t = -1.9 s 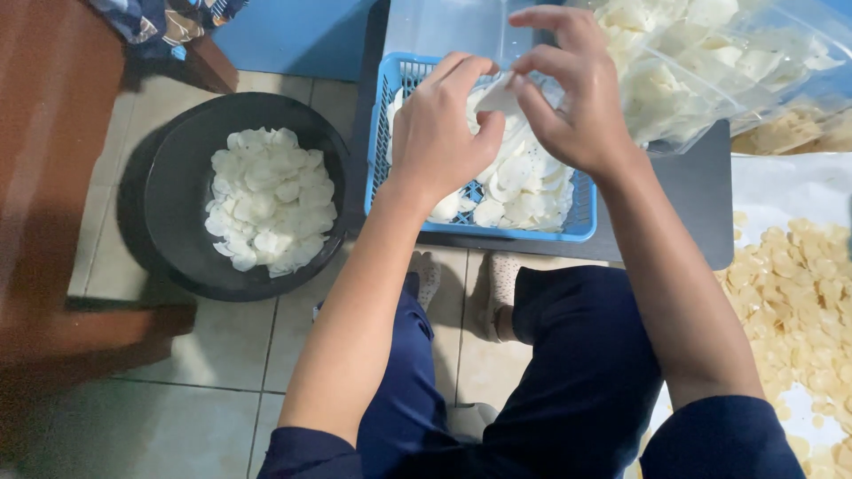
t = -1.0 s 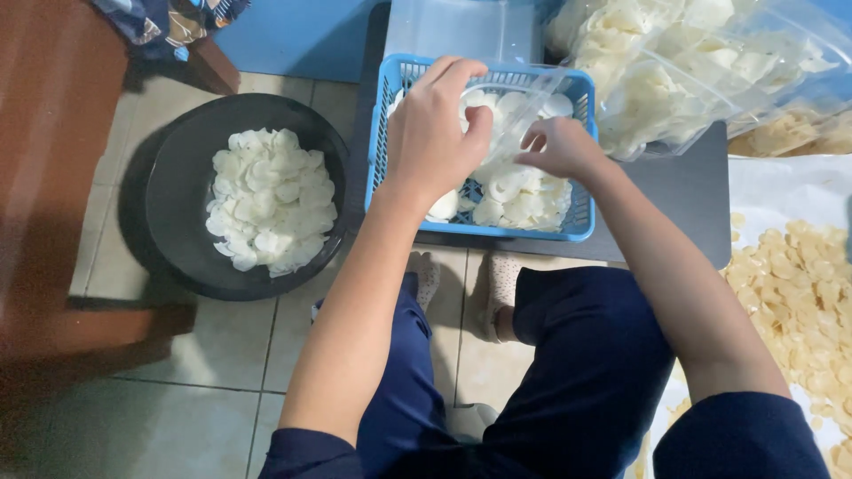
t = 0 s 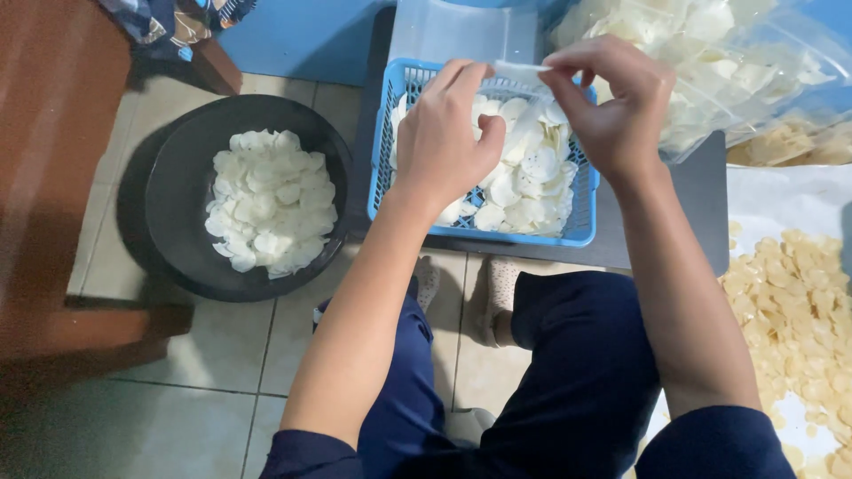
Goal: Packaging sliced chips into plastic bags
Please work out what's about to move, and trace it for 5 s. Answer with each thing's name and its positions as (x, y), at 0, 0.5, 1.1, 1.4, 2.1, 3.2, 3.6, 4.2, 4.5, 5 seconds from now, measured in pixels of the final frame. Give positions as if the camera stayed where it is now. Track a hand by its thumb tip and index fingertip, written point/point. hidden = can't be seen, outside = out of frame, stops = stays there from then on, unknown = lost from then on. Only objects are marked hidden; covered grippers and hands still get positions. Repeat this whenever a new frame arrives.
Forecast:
left hand: (484, 119)/(488, 73) (488, 117)/(493, 71) (481, 116)/(487, 71) (479, 121)/(487, 76) (479, 119)/(483, 72) (477, 116)/(483, 73) (467, 110)/(474, 71) (479, 104)/(482, 65) (482, 110)/(488, 69) (481, 112)/(487, 70)
right hand: (545, 78)/(548, 67) (512, 94)/(509, 83) (551, 154)/(551, 153) (522, 194)/(518, 184) (507, 199)/(505, 197) (546, 117)/(545, 115) (512, 200)/(508, 190) (568, 85)/(580, 64) (612, 38)/(611, 11) (583, 52)/(575, 36)

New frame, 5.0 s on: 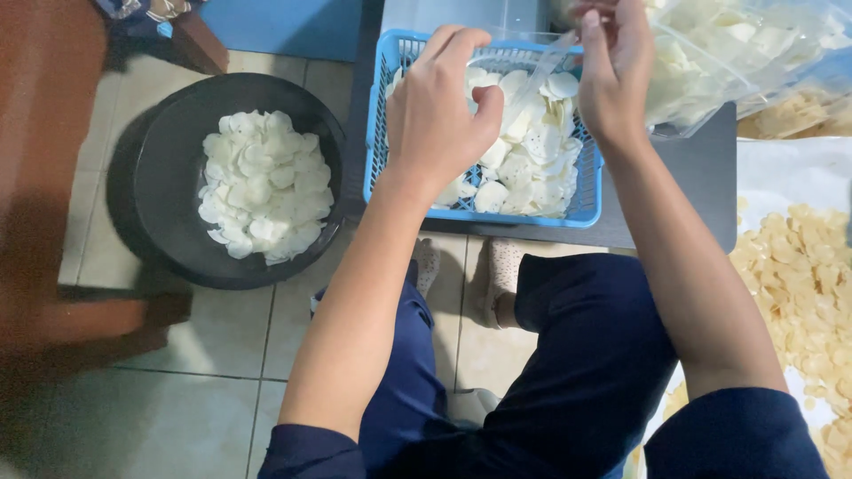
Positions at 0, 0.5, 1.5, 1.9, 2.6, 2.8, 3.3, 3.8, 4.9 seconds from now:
clear plastic zip bag: (509, 85) (494, 68) (492, 72) (489, 81) (504, 99) (502, 100) (497, 81) (534, 39) (507, 64)
white chip slice: hidden hidden hidden (514, 156) outside (492, 65) hidden hidden hidden
left hand: (479, 90)/(485, 43) (463, 71)/(459, 29) (455, 75)/(453, 34) (456, 78)/(458, 38) (488, 91)/(484, 41) (492, 96)/(492, 40) (466, 72)/(474, 26) (476, 44)/(496, 10) (451, 47)/outside
right hand: (590, 21)/(582, 3) (476, 151)/(514, 137) (493, 163)/(506, 152) (529, 158)/(536, 157) outside (526, 58)/(518, 56) (569, 80)/(537, 25) (595, 13)/outside (560, 53)/(537, 17)

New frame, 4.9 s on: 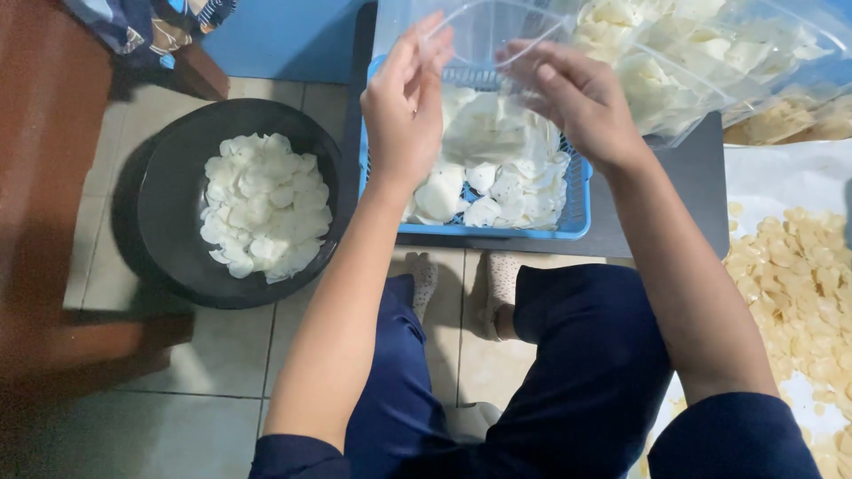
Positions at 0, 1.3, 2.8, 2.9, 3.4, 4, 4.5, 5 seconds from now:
clear plastic zip bag: (490, 87) (480, 132) (484, 133) (483, 132) (487, 132) (486, 127) stops
left hand: (436, 72)/(437, 17) (442, 103)/(460, 75) (445, 104)/(462, 76) (445, 107)/(461, 75) (448, 100)/(465, 73) stops
right hand: (539, 75)/(516, 43) (580, 62)/(579, 55) (508, 199)/(510, 174) (515, 185)/(521, 173) (544, 55)/(545, 40) (529, 168)/(524, 153) (521, 162)/(530, 162) (556, 46)/(572, 52)

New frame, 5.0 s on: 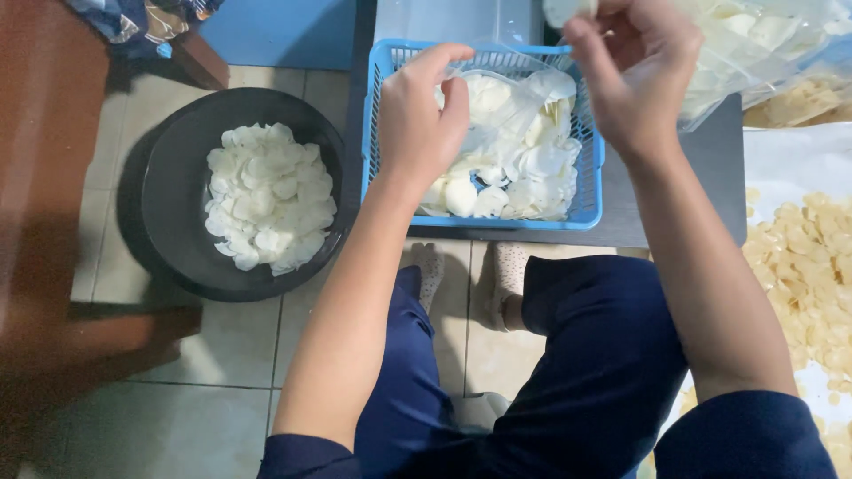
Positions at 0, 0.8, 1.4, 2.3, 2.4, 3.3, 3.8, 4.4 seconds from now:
clear plastic zip bag: (495, 109) (493, 113) (494, 112) (496, 112) (494, 112) (498, 114) (496, 115) (483, 67)
left hand: (452, 84)/(470, 55) (449, 89)/(465, 57) (453, 88)/(471, 55) (453, 87)/(469, 57) (452, 88)/(467, 58) (456, 89)/(472, 58) (453, 87)/(469, 59) (491, 88)/outside
right hand: (564, 23)/(581, 29) (554, 161)/(542, 140) (564, 55)/(571, 54) (544, 73)/(543, 69) (534, 125)/(541, 115) (589, 17)/(602, 13) (571, 34)/(555, 28) (512, 88)/(504, 86)

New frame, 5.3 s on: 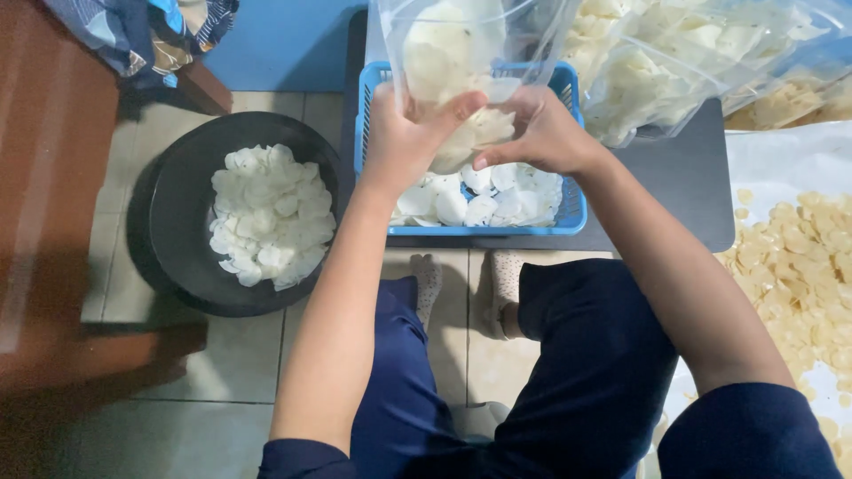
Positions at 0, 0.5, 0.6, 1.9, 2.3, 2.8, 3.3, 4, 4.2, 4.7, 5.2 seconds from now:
clear plastic zip bag: (466, 77) (478, 75) (444, 76) (452, 81) (461, 124) (468, 136) (464, 133) (465, 137) stops
white chip slice: hidden hidden hidden hidden hidden hidden hidden hidden hidden (472, 89) (461, 138)
left hand: (481, 104)/(467, 86) (437, 74)/(440, 124) (386, 48)/(411, 80) (371, 55)/(430, 24) (419, 58)/(450, 45) (429, 104)/(452, 95) (430, 104)/(454, 85) (429, 109)/(453, 86) (422, 110)/(458, 85) (430, 107)/(457, 86) (431, 108)/(458, 87)
right hand: (480, 165)/(481, 134) (479, 162)/(479, 137) (513, 86)/(497, 51) (509, 73)/(487, 40) (511, 118)/(485, 58) (540, 134)/(525, 123) (520, 144)/(522, 141) (511, 131)/(518, 134) (523, 109)/(504, 97) (494, 79)/(493, 78) (467, 119)/(471, 120)

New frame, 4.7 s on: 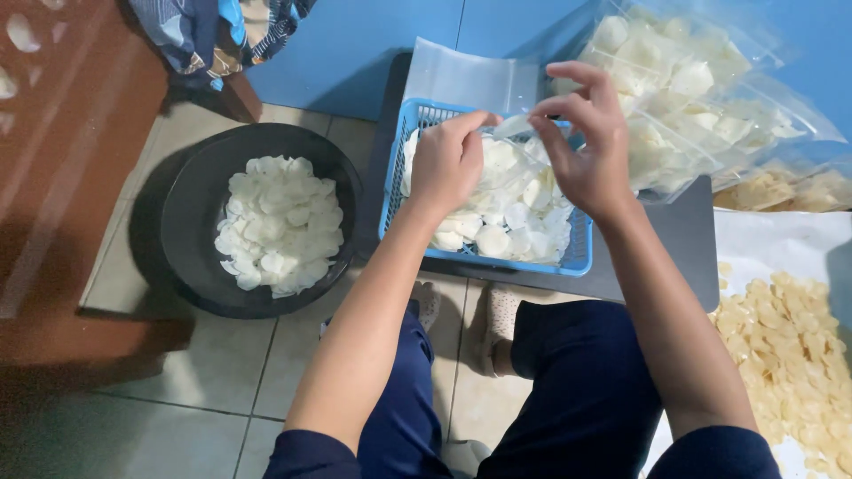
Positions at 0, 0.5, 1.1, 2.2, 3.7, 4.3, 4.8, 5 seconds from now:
white chip slice: (514, 126) (497, 168) hidden hidden hidden hidden hidden hidden
right hand: (533, 121)/(533, 119) (505, 151)/(508, 153) (524, 192)/(528, 188) (561, 114)/(562, 104) (568, 107)/(572, 98) (532, 124)/(525, 127) (537, 187)/(543, 181) (517, 207)/(535, 187)

